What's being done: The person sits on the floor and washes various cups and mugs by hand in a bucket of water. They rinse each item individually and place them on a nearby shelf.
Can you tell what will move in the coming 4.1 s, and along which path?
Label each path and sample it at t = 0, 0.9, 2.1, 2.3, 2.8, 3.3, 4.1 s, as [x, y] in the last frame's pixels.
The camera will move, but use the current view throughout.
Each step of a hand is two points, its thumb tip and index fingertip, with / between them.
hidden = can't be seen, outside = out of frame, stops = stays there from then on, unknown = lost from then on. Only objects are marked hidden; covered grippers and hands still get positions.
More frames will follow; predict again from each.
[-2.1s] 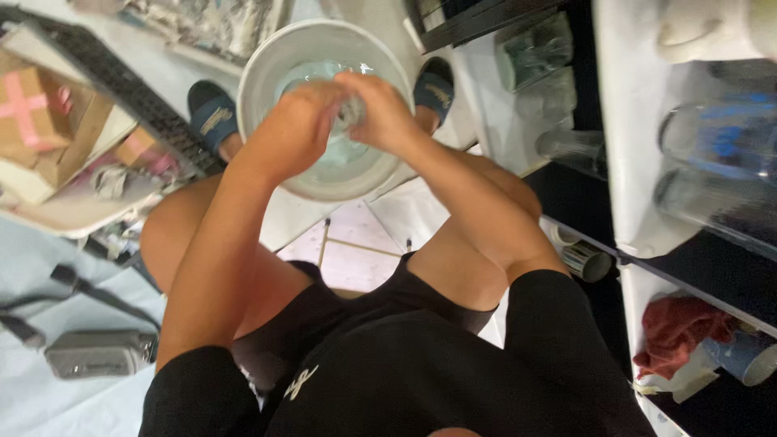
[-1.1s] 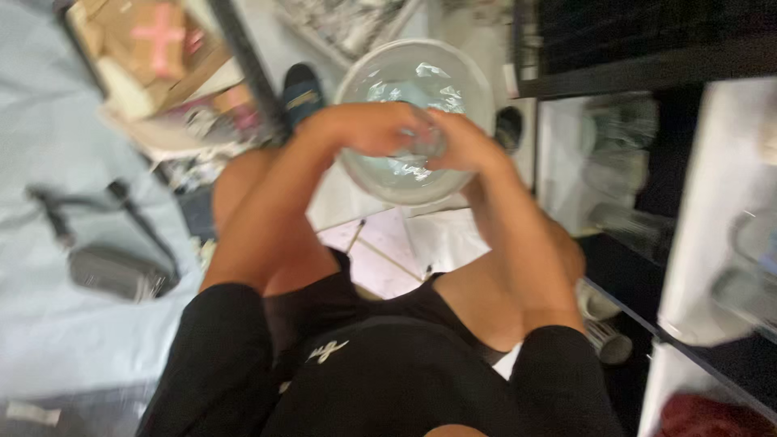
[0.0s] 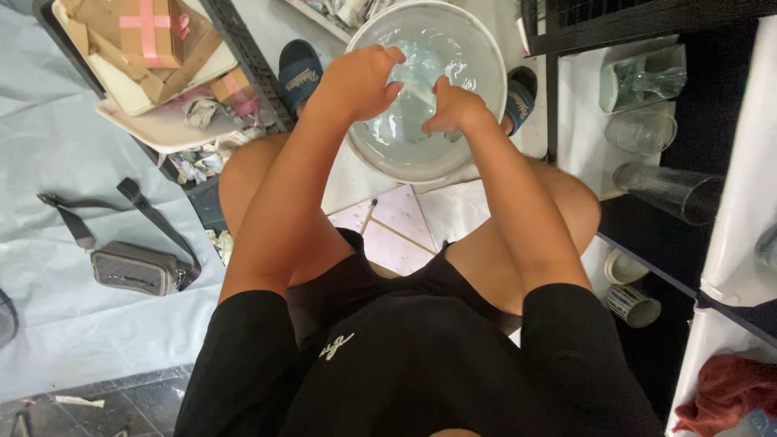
tall clear glass: [414, 92] [412, 99] [433, 116] [426, 114] [437, 104] [439, 99] [422, 93]
left hand: [396, 87]/[396, 58] [397, 81]/[393, 54] [427, 105]/[422, 108] [419, 115]/[413, 117] [465, 86]/[433, 102] [457, 113]/[426, 111] [440, 78]/[413, 87]
right hand: [429, 134]/[440, 89] [422, 150]/[437, 104] [416, 139]/[437, 94] [419, 139]/[433, 95] [414, 130]/[437, 89] [417, 133]/[432, 83] [403, 141]/[444, 99]

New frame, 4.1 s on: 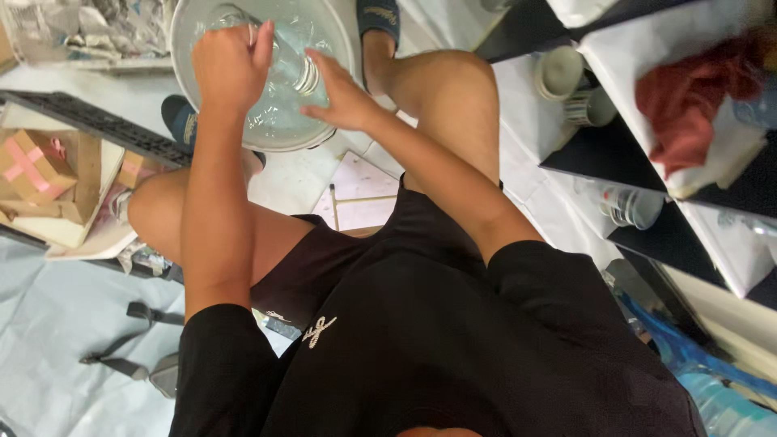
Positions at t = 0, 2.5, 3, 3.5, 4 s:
tall clear glass: [277, 56] [306, 59] [298, 58] [276, 35] [295, 68]
right hand: [304, 111]/[309, 48] [313, 94]/[325, 60] [308, 96]/[295, 38] [289, 75]/[274, 16] [299, 85]/[258, 36]

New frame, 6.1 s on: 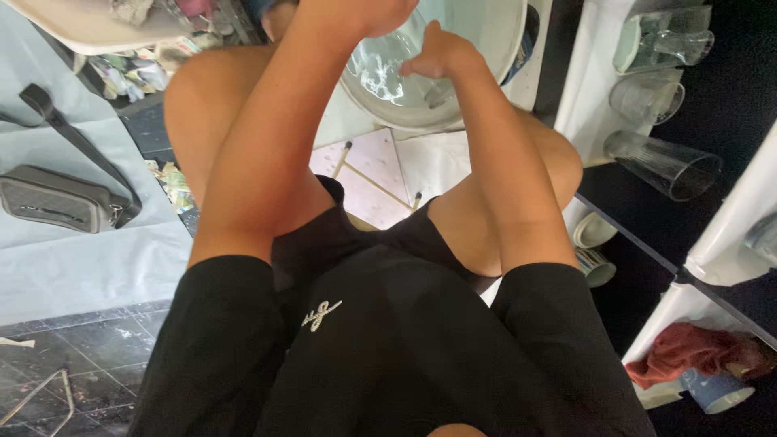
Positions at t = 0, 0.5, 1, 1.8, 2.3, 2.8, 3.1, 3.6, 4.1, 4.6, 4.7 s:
tall clear glass: [413, 30] [420, 17] outside [459, 25] [460, 30] [457, 39] [444, 35] [433, 27] [425, 29] [442, 25] [447, 22]
right hand: [403, 78]/[439, 29] [375, 55]/[378, 25] [401, 32]/outside [443, 64]/outside [441, 61]/outside [444, 71]/outside [441, 73]/outside [442, 85]/[452, 24] [436, 90]/[448, 33] [438, 80]/[440, 10] [439, 80]/[444, 4]

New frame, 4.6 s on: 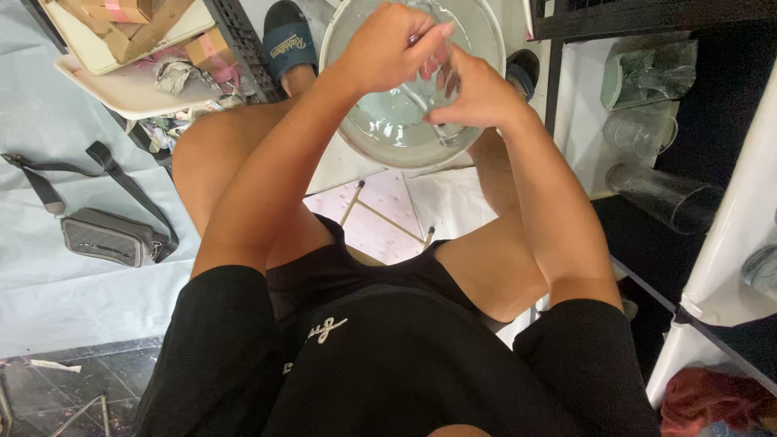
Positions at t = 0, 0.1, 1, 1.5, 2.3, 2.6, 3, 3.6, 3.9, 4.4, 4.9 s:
tall clear glass: [431, 75] [435, 73] [429, 79] [420, 64] [402, 79] [409, 69] [422, 67] [448, 75] [449, 72] [422, 76] [423, 96]
left hand: [448, 31]/[430, 64] [449, 33]/[434, 66] [437, 14]/[416, 22] [418, 34]/[412, 24] [397, 78]/[397, 63] [396, 67]/[390, 48] [392, 73]/[388, 42] [450, 135]/[454, 33] [449, 118]/[451, 27] [431, 108]/[430, 34] [422, 130]/[440, 68]
right hand: [431, 122]/[431, 63] [432, 121]/[434, 58] [409, 103]/[427, 48] [406, 96]/[441, 56] [392, 108]/[427, 64] [394, 105]/[424, 68] [407, 106]/[425, 57] [416, 108]/[451, 57] [476, 101]/[481, 45] [424, 85]/[409, 68] [412, 109]/[407, 91]

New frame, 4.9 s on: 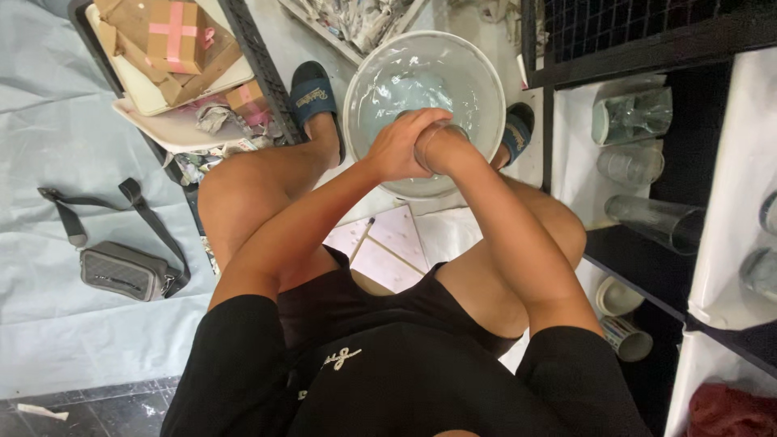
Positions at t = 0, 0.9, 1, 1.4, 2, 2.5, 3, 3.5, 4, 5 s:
tall clear glass: [431, 143] [427, 141] [427, 141] [423, 139] [429, 137] [434, 139] [435, 145] [431, 146] [427, 140] [431, 114]
left hand: [431, 171]/[446, 119] [422, 168]/[438, 118] [421, 169]/[438, 119] [422, 164]/[431, 115] [421, 164]/[432, 115] [421, 169]/[438, 117] [419, 174]/[444, 122] [415, 174]/[440, 125] [419, 170]/[440, 118] [430, 140]/[418, 86]
right hand: [420, 155]/[415, 140] [414, 158]/[406, 145] [413, 158]/[405, 147] [409, 159]/[402, 149] [413, 158]/[405, 150] [422, 151]/[415, 145] [424, 152]/[411, 142] [412, 157]/[403, 143] [420, 153]/[408, 145] [449, 141]/[455, 104]

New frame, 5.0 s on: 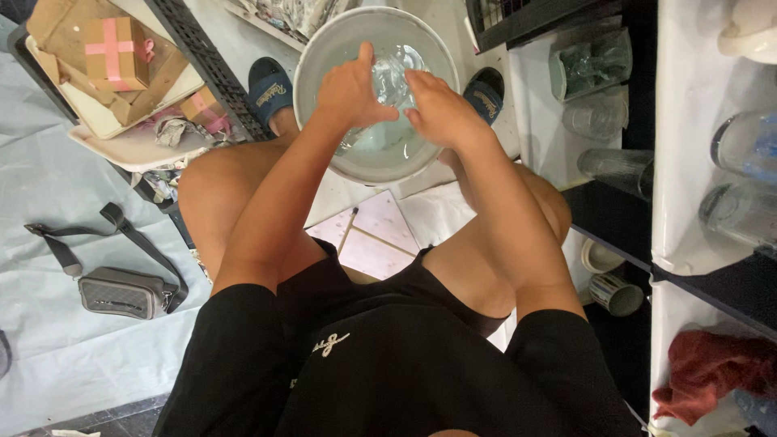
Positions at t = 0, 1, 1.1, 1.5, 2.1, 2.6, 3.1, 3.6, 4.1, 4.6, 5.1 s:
tall clear glass: [386, 87] [375, 120] [367, 109] [370, 94] [449, 160] [652, 272] [691, 219] [681, 154] hidden hidden hidden
left hand: [390, 115]/[367, 59] [395, 132]/[368, 106] [393, 127]/[364, 95] [404, 75]/[362, 44] [465, 229]/[459, 137] [524, 316]/[587, 274] [516, 302]/[580, 272] [515, 300]/[567, 281] [529, 335]/[586, 332] [585, 368]/[642, 375] [578, 361]/[630, 367]
right hand: [408, 112]/[408, 72] [408, 111]/[401, 82] [407, 111]/[406, 69] [414, 112]/[429, 54] [409, 188]/[453, 144] [572, 280]/[628, 264] [685, 214]/[724, 203] [684, 155]/[704, 149] [679, 255]/[687, 245] [638, 207]/[651, 197] [661, 213]/[674, 198]

